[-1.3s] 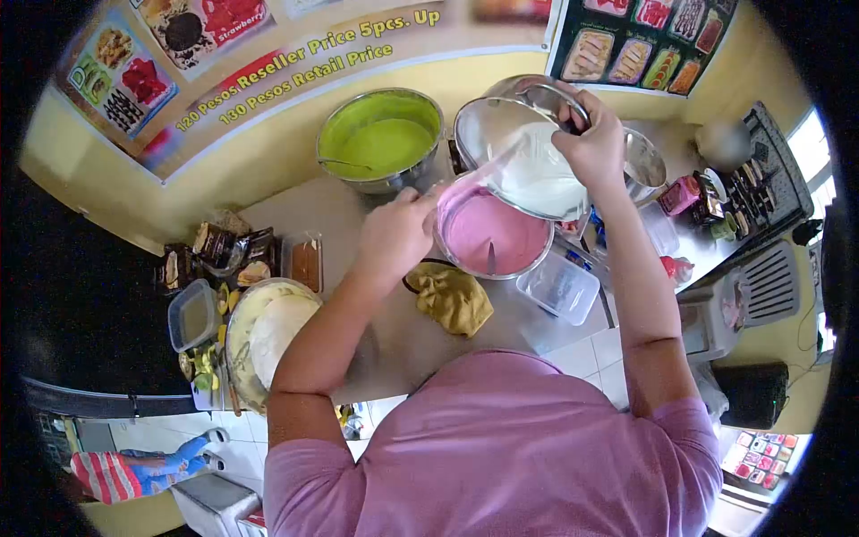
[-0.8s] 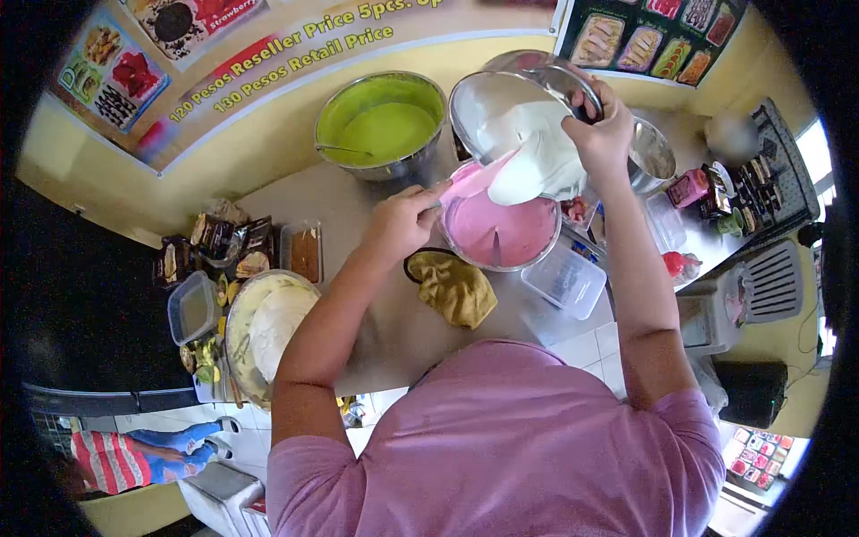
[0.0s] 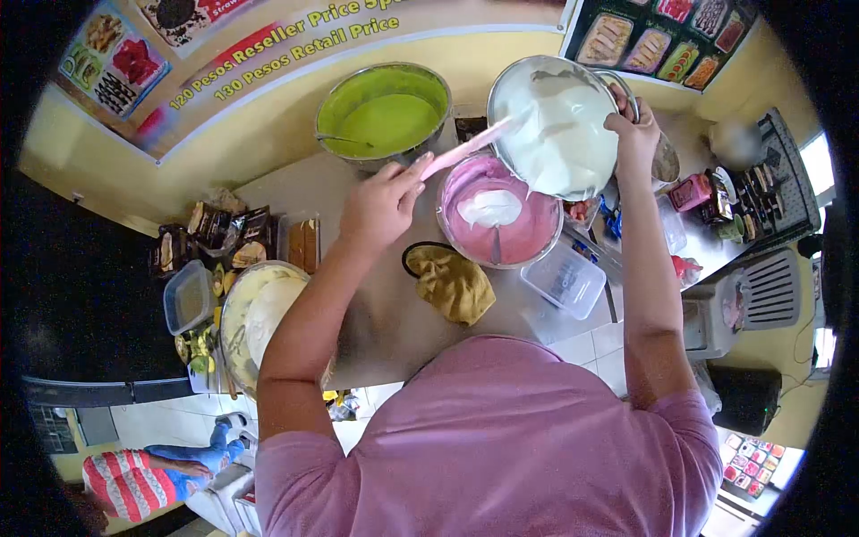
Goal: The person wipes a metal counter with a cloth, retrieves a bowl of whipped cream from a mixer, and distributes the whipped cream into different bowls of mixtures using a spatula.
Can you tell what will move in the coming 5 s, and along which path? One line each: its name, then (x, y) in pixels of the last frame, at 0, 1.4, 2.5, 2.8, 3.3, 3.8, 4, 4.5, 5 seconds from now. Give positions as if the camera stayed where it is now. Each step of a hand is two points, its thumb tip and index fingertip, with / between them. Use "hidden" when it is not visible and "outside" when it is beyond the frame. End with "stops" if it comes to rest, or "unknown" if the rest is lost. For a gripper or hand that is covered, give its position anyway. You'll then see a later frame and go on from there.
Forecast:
steel mixer bowl with handles: (556, 126) (563, 123) (585, 111) (586, 122) (563, 133) (554, 127) (553, 123) (552, 107) (592, 120)
pink spatula with grey handle: (447, 158) (447, 129) (444, 213) (448, 214) (443, 151) (461, 183) (481, 204) (497, 222) (451, 213)
left hand: (417, 190)/(432, 160) (417, 158)/(430, 130) (419, 233)/(428, 214) (420, 233)/(429, 210) (410, 183)/(420, 155) (433, 202)/(443, 181) (453, 220)/(463, 195) (473, 232)/(490, 218) (429, 240)/(432, 219)
right hand: (606, 117)/(618, 111) (607, 119)/(622, 113) (627, 118)/(644, 121) (631, 129)/(650, 124) (611, 135)/(628, 132) (600, 136)/(617, 127) (604, 129)/(623, 125) (602, 113)/(622, 107) (636, 135)/(658, 127)

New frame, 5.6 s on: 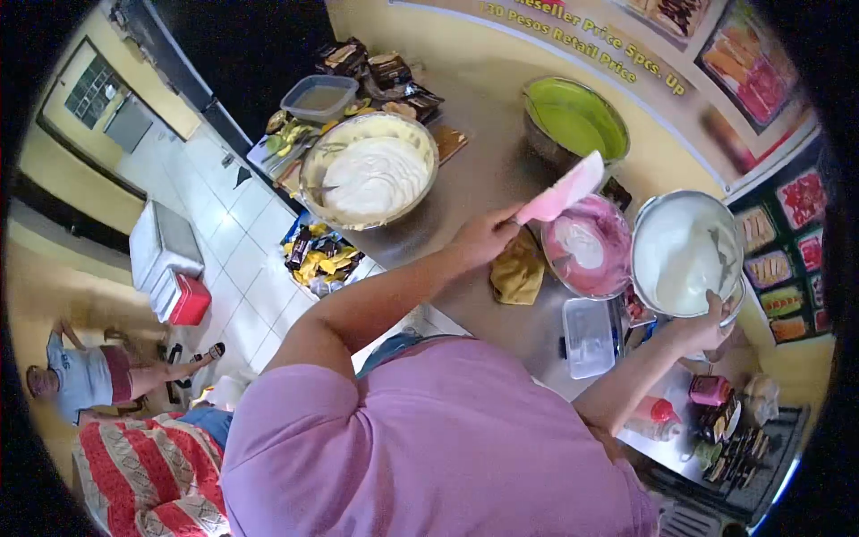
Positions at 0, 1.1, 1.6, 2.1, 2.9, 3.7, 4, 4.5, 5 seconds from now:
steel mixer bowl with handles: (686, 254) (659, 207) (674, 195) (681, 204) (689, 209) (688, 194) (699, 219) (646, 176) (376, 86)
pink spatula with grey handle: (537, 208) (581, 200) (552, 199) (568, 166) (580, 113) (566, 195) (547, 209) (486, 111) (344, 91)
left hand: (518, 228)/(523, 207) (559, 193)/(579, 189) (526, 190)/(546, 194) (534, 164)/(554, 152) (543, 121)/(561, 103) (529, 194)/(549, 182) (519, 206)/(531, 204) (435, 141)/(460, 106) (318, 106)/(343, 92)
right hand: (712, 291)/(727, 296) (686, 241)/(701, 250) (694, 212)/(704, 223) (707, 237)/(724, 239) (720, 255)/(736, 246) (707, 235)/(724, 241) (711, 262)/(724, 275) (678, 220)/(694, 228) (414, 88)/(429, 67)

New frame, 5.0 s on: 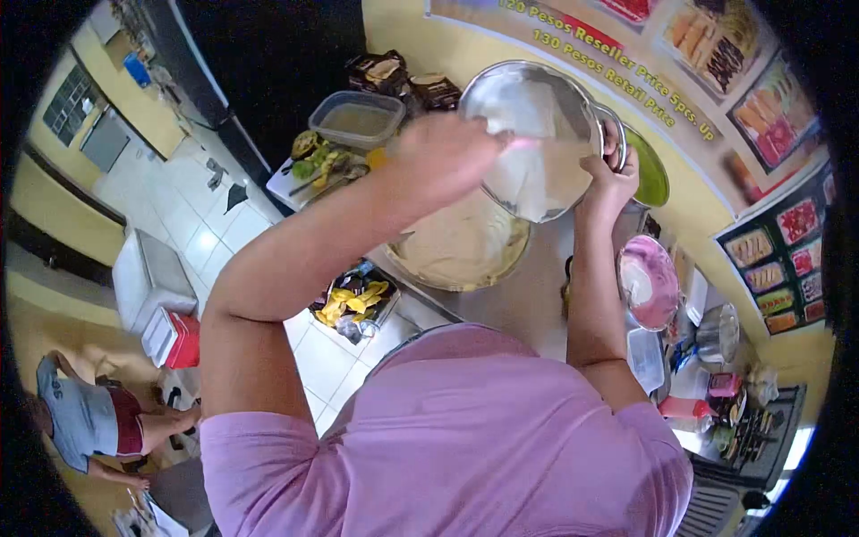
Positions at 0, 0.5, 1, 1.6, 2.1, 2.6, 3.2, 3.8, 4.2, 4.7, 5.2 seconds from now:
steel mixer bowl with handles: (533, 140) (463, 146) (476, 118) (506, 102) (503, 127) (486, 128) (524, 105) (513, 132) (472, 148) (487, 125) (503, 132)
pink spatula with grey handle: (510, 142) (405, 119) (400, 128) (411, 193) (321, 200) (398, 124) (456, 186) (306, 193) (380, 148) (465, 140) (440, 91)
left hand: (475, 154)/(502, 142) (374, 139)/(408, 115) (372, 148)/(385, 126) (382, 203)/(390, 184) (266, 222)/(300, 205) (361, 157)/(383, 131) (421, 211)/(430, 185) (253, 215)/(283, 196) (355, 168)/(374, 144) (421, 180)/(438, 145) (415, 136)/(430, 117)
right hand: (585, 158)/(603, 139) (511, 149)/(535, 149) (496, 148)/(513, 151) (541, 128)/(555, 136) (543, 144)/(560, 151) (526, 140)/(545, 145) (565, 118)/(588, 132) (563, 133)/(581, 124) (520, 137)/(542, 143) (578, 115)/(559, 121) (578, 125)/(570, 118)

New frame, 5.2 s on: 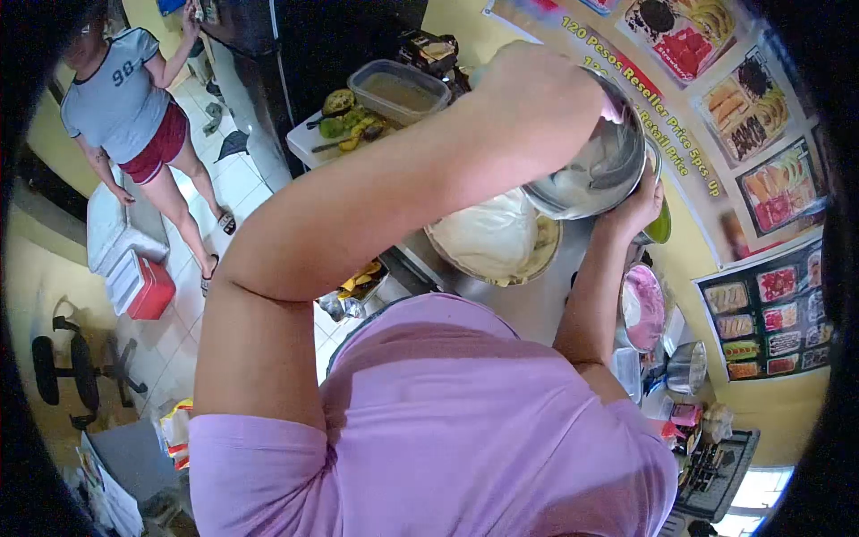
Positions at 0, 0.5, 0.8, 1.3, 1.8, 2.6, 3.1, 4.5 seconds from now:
steel mixer bowl with handles: (581, 148) (575, 148) (571, 146) (577, 151) (576, 151) (595, 126) (612, 150) (623, 125)
pink spatula with grey handle: (604, 105) (539, 168) (532, 168) (546, 141) (539, 130) (568, 199) (422, 167) (558, 188)
left hand: (571, 132)/(580, 120) (499, 166)/(526, 157) (489, 176)/(514, 168) (520, 160)/(522, 152) (503, 152)/(516, 137) (559, 207)/(563, 185) (378, 172)/(407, 164) (511, 214)/(523, 179)
right hand: (648, 163)/(642, 155) (655, 161)/(649, 155) (652, 161)/(648, 149) (655, 166)/(654, 155) (650, 168)/(646, 161) (670, 163)/(668, 150) (674, 173)/(662, 175) (689, 169)/(683, 166)

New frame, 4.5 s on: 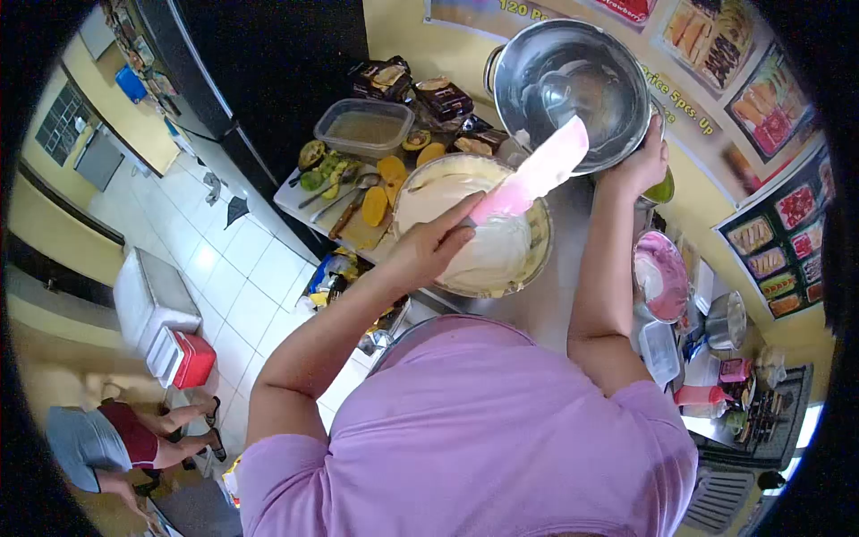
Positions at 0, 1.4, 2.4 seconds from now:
steel mixer bowl with handles: (572, 98) (621, 243) (488, 230)
pink spatula with grey handle: (513, 192) (340, 255) (440, 309)
left hand: (470, 233)/(475, 193) (298, 296)/(298, 308) (443, 327)/(376, 276)
right hand: (657, 121)/(650, 120) (669, 251)/(663, 249) (593, 226)/(597, 192)

